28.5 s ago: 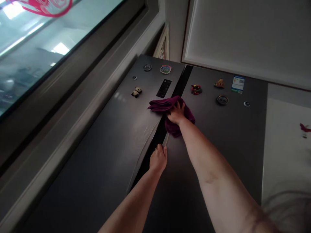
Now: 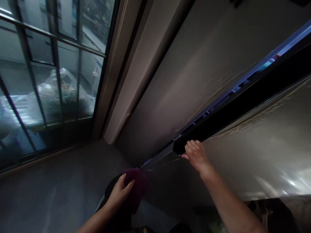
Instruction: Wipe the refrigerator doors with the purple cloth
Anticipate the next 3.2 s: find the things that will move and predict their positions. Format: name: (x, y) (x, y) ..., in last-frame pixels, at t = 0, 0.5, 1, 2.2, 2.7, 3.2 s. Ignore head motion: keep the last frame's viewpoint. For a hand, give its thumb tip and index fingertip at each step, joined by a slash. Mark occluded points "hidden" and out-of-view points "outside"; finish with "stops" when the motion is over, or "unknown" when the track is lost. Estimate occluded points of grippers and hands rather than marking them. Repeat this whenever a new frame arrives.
purple cloth: (137, 184) (141, 186) (168, 145) (153, 200) (152, 200) (176, 204)
gray refrigerator door without display panel: (241, 155) (254, 157) (273, 158) (268, 177) stops
left hand: (133, 178)/(134, 173) (139, 180)/(138, 176) (170, 168)/(171, 163) (145, 173)/(149, 174) unknown

